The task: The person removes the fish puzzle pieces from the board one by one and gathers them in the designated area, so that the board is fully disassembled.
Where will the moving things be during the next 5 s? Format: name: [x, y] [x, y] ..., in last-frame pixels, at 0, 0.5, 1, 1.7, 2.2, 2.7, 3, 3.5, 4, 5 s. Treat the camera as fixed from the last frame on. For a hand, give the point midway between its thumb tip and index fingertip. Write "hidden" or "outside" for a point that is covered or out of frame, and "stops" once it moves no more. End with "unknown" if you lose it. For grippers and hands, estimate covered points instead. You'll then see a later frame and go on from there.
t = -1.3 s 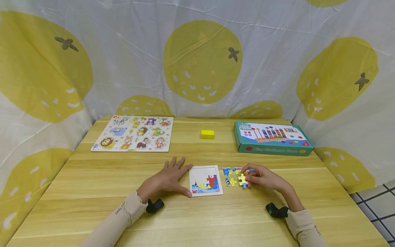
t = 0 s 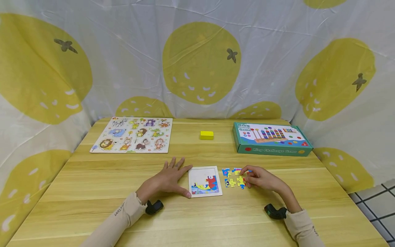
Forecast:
right hand: [239, 178] [239, 179] [238, 178] [215, 172] [206, 177] [207, 182] stops

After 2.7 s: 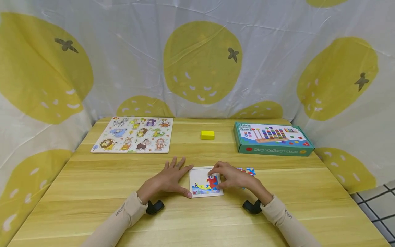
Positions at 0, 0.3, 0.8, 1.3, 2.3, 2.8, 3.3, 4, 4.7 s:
red jigsaw piece with fish eye: [212, 181] [212, 181] [213, 181] [212, 181] [213, 181] [213, 180] [212, 180] [212, 178] [220, 173]
right hand: [208, 182] [208, 184] [208, 183] [208, 183] [209, 183] [209, 181] [208, 182] [208, 180] [216, 175]

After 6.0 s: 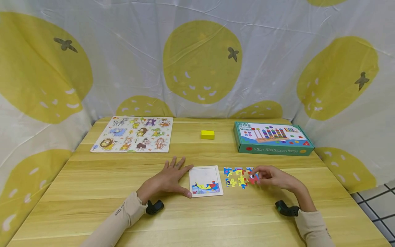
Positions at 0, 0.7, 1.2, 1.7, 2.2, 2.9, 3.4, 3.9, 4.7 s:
right hand: [251, 180] [252, 183] [252, 182] [232, 176] [201, 180] [195, 188] [195, 188] [195, 188] [195, 185]

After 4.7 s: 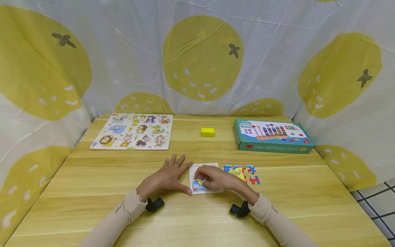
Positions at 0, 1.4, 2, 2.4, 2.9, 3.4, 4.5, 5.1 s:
blue corner jigsaw piece with pink spot: [197, 186] [196, 185] [201, 182] [207, 183] [216, 186] [226, 186] [234, 189] [235, 193]
right hand: [195, 183] [192, 183] [197, 181] [204, 182] [213, 184] [223, 186] [231, 187] [231, 191]

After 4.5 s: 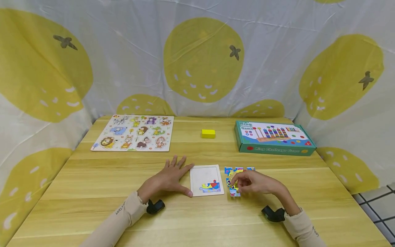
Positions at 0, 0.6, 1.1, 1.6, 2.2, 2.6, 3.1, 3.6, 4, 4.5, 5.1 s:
right hand: [231, 189] [232, 193] [231, 194] [231, 192] [217, 181] [205, 185] [206, 188] [206, 188] [206, 188] stops

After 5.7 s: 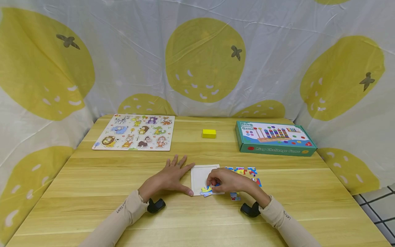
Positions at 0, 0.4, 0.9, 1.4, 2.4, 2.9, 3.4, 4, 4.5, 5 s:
yellow and blue edge jigsaw piece: [207, 191] [207, 192] [206, 192] [206, 187] [231, 184] [246, 192] [248, 194] stops
right hand: [207, 190] [207, 191] [207, 189] [205, 184] [231, 181] [247, 189] [248, 192] [249, 192] [248, 193] [232, 183]

